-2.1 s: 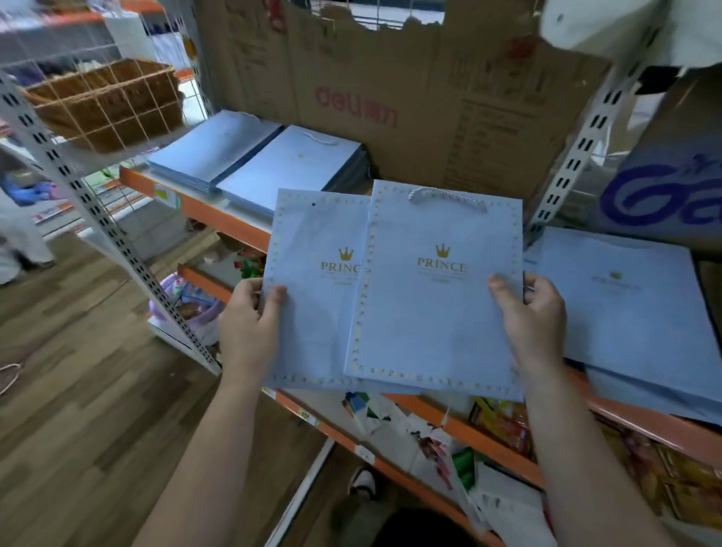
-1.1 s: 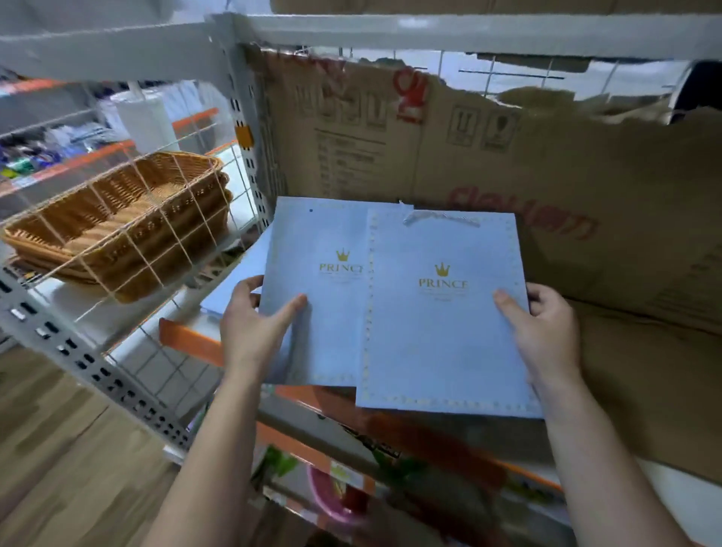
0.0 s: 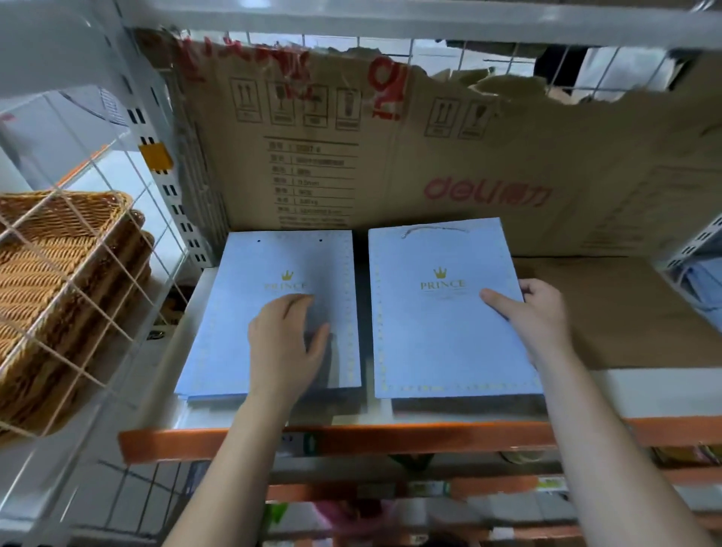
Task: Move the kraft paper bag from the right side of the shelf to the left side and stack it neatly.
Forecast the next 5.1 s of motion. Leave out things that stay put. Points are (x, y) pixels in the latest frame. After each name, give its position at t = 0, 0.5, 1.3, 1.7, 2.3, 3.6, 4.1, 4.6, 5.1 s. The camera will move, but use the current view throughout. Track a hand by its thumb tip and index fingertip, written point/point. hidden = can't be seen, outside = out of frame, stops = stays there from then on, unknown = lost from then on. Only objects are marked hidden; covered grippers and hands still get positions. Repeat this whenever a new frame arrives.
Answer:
light blue PRINCE paper bag: (280, 307) (305, 302) stops
light blue PRINCE paper bag: (449, 307) (434, 308) (453, 304) stops
left hand: (324, 326)/(309, 303) (349, 317)/(339, 297) (689, 347)/(660, 325) outside outside outside outside outside outside
right hand: (479, 293)/(495, 293) (466, 294)/(504, 289) outside outside outside outside outside outside outside

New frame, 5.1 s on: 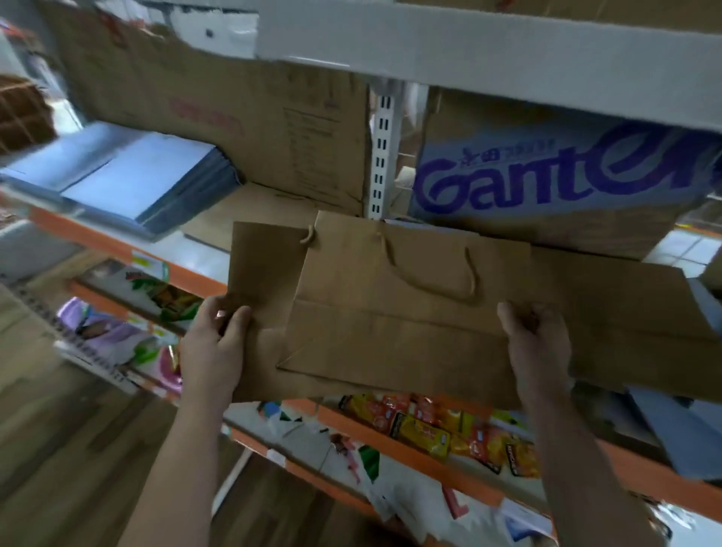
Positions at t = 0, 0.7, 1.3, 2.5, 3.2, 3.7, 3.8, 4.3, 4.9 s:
kraft paper bag with rope handle: (408, 310) (288, 273) (282, 266) (273, 226) stops
kraft paper bag with rope handle: (269, 305) (156, 257) (251, 190) hidden hidden hidden hidden hidden hidden
kraft paper bag with punched holes: (626, 321) (626, 321) (626, 321) (626, 321) (626, 321) (626, 321) (626, 321) (561, 324) (578, 329)
left hand: (248, 306)/(241, 295) (136, 254)/(136, 251) (207, 204)/(198, 195) (200, 204)/(206, 199) (254, 213)/(265, 214) (398, 268)/(406, 261) (426, 285)/(431, 272) (460, 298)/(451, 289) (442, 305)/(442, 287)
right hand: (506, 300)/(512, 304) (358, 260)/(360, 267) (342, 240)/(344, 243) (307, 222)/(337, 224) (347, 238)/(357, 240) (529, 324)/(520, 331) (582, 342)/(582, 342) (609, 335)/(671, 337) (649, 333)/outside

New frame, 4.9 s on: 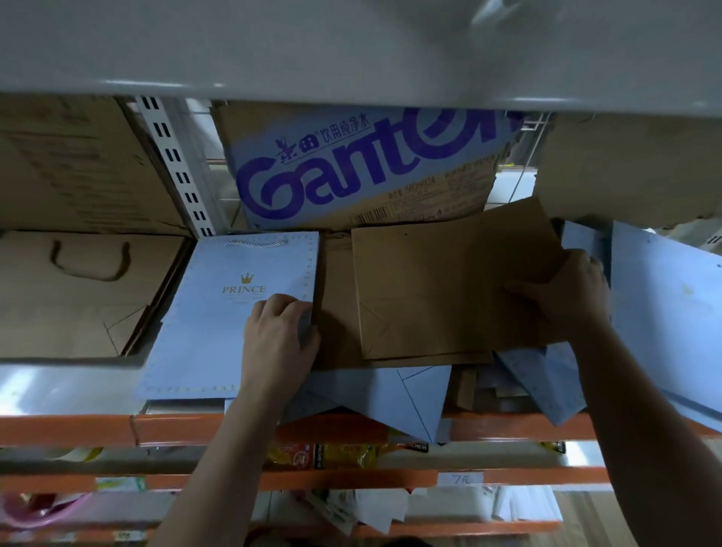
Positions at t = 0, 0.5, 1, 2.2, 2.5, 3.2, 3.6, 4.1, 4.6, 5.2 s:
kraft paper bag with punched holes: (457, 288) (455, 290) (421, 292) (199, 323) (104, 322) outside outside outside (51, 295) (96, 313)
light blue PRINCE paper bag: (231, 314) (216, 316) (225, 310) outside outside outside outside outside outside outside
left hand: (310, 329)/(306, 307) (303, 307)/(291, 297) (203, 323)/(169, 316) outside outside outside outside outside outside outside
right hand: (506, 286)/(566, 258) (503, 289)/(555, 270) (509, 254)/(520, 253) (226, 301)/(256, 297) (94, 305)/(132, 312) outside outside outside outside (71, 315)/(110, 292)

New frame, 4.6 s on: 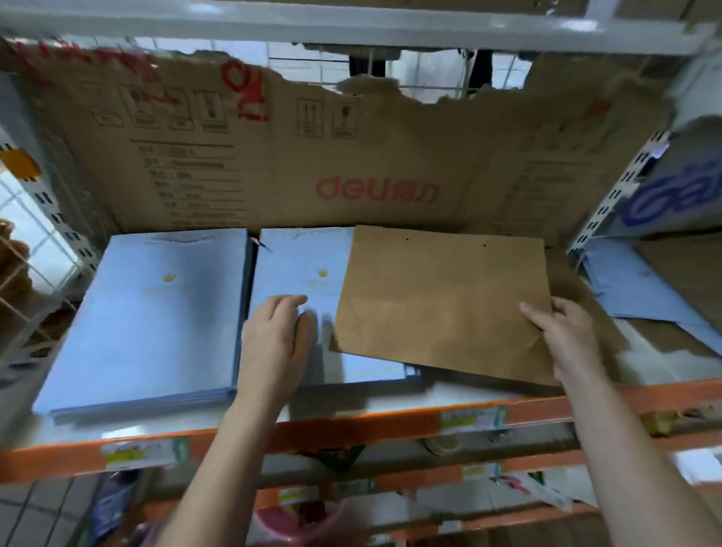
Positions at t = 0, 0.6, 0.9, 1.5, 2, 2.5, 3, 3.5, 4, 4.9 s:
kraft paper bag with punched holes: (446, 302) (485, 315) (481, 314) (485, 304) (483, 295) (468, 293) stops
left hand: (306, 312)/(305, 301) (467, 340)/(451, 320) (470, 339)/(450, 316) (487, 329)/(454, 305) (488, 347)/(451, 302) (543, 337)/(526, 302) (709, 341)/(682, 314) outside outside outside
right hand: (519, 303)/(529, 298) (584, 310)/(602, 290) (579, 316)/(596, 309) (592, 353)/(594, 308) (584, 344)/(588, 305) (629, 328)/(626, 308) outside outside outside outside

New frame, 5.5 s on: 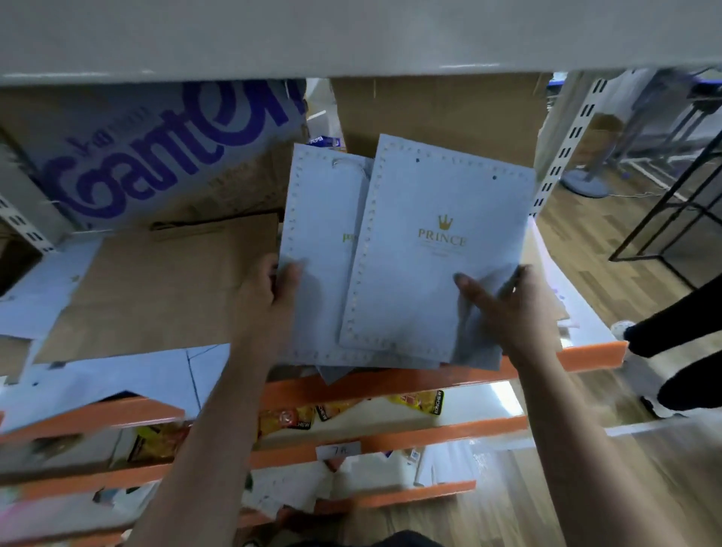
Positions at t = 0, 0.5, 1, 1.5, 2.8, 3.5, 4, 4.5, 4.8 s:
light blue PRINCE paper bag: (325, 257) (31, 371) outside outside outside outside outside hidden hidden
light blue PRINCE paper bag: (438, 254) (227, 309) outside outside outside outside outside outside hidden
left hand: (299, 261)/(297, 266) outside outside outside outside outside outside outside outside
right hand: (457, 276)/(493, 276) (248, 302)/(269, 311) outside outside outside outside outside outside outside

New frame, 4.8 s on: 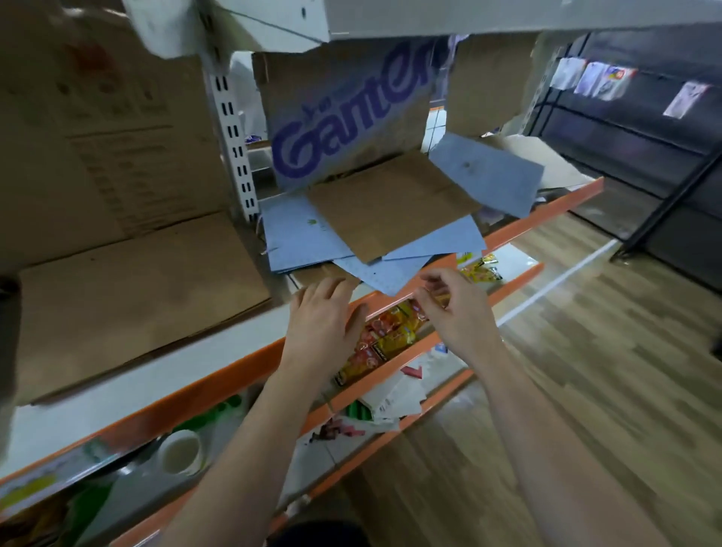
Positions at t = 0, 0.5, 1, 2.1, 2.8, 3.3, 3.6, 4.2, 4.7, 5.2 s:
light blue PRINCE paper bag: (487, 173) (487, 173) (487, 173) (497, 169) (465, 185) (458, 184) (458, 181) (397, 203) (295, 244) (254, 259)
kraft paper bag: (389, 204) (389, 204) (389, 204) (389, 204) (390, 212) (390, 216) (392, 210) (323, 252) (171, 296) (118, 302)
left hand: (363, 303)/(353, 282) (423, 213)/(411, 206) (442, 186)/(426, 184) (448, 197)/(429, 194) (412, 217)/(356, 226) (386, 216)/(366, 229) (386, 214)/(368, 219) (306, 269)/(293, 274) (99, 323)/(93, 325) (70, 308)/(30, 329)
right hand: (415, 289)/(418, 277) (478, 216)/(477, 209) (495, 185)/(498, 179) (523, 151)/(527, 161) (492, 162)/(493, 168) (483, 154)/(484, 161) (483, 155)/(486, 162) (429, 174)/(432, 192) (334, 217)/(339, 229) (291, 232)/(296, 232)

